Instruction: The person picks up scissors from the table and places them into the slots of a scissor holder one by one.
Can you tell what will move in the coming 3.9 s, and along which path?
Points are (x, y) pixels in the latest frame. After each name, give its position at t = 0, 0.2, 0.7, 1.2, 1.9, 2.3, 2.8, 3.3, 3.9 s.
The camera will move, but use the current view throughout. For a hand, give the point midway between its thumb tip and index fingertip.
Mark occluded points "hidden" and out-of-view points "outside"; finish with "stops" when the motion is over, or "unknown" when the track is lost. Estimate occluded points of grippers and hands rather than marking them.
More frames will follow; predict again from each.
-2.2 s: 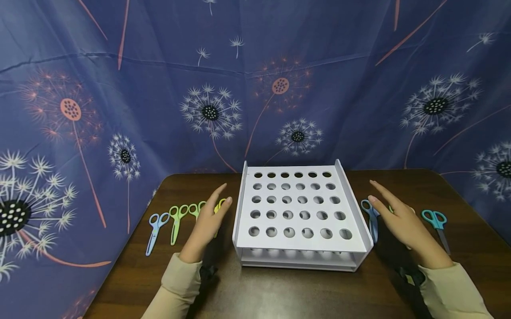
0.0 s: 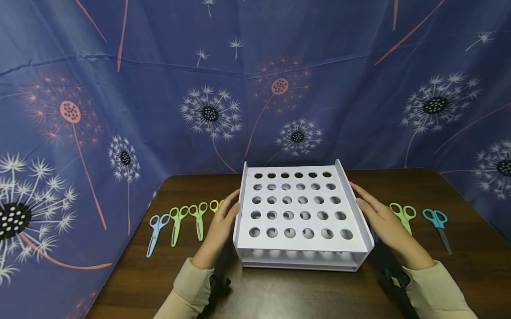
right hand: (360, 191) (360, 192) (363, 191) (390, 196) (416, 195) (427, 198) (439, 200) (448, 200) (458, 204)

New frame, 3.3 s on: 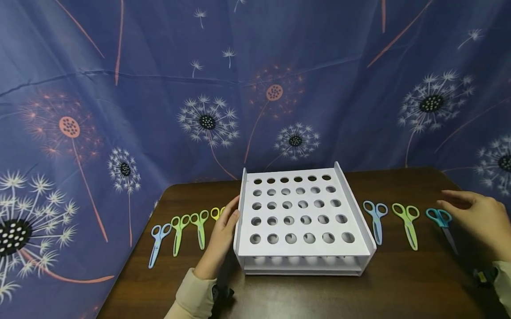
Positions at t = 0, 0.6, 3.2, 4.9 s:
teal-handled scissors: (442, 223) (442, 223) hidden (433, 194)
right hand: (449, 198) (459, 202) unknown

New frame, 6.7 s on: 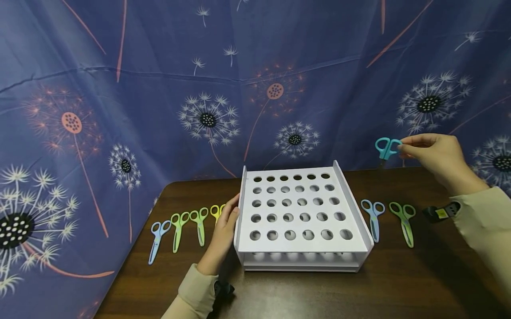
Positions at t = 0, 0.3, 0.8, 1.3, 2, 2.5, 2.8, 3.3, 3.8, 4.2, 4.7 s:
teal-handled scissors: (386, 152) (379, 146) (365, 141) (349, 139) (333, 144) (324, 151) (321, 153) (318, 157) (315, 161) (313, 165) (311, 169)
right hand: (403, 143) (395, 138) (383, 133) (369, 130) (352, 136) (342, 142) (337, 144) (333, 148) (330, 154) (327, 158) (326, 161)

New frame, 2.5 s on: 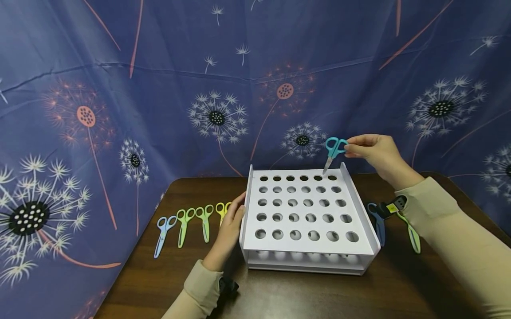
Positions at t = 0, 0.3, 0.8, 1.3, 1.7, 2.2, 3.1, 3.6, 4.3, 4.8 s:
teal-handled scissors: (333, 152) (329, 155) (326, 158) (323, 162) (321, 166) (319, 170) (318, 173) stops
right hand: (352, 144) (346, 146) (342, 150) (338, 156) (335, 159) (334, 163) (333, 168) (332, 170) (332, 171) (339, 166)

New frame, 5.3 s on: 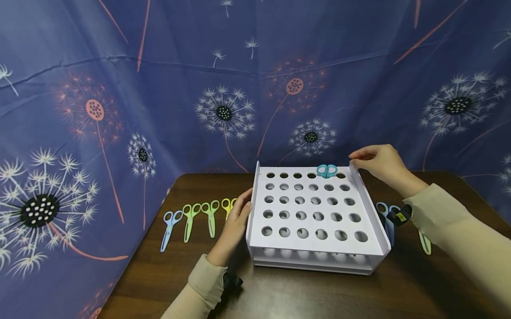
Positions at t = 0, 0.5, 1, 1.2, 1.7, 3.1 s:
right hand: (357, 160) (375, 161) (400, 173) (411, 177) (422, 184) (431, 199)

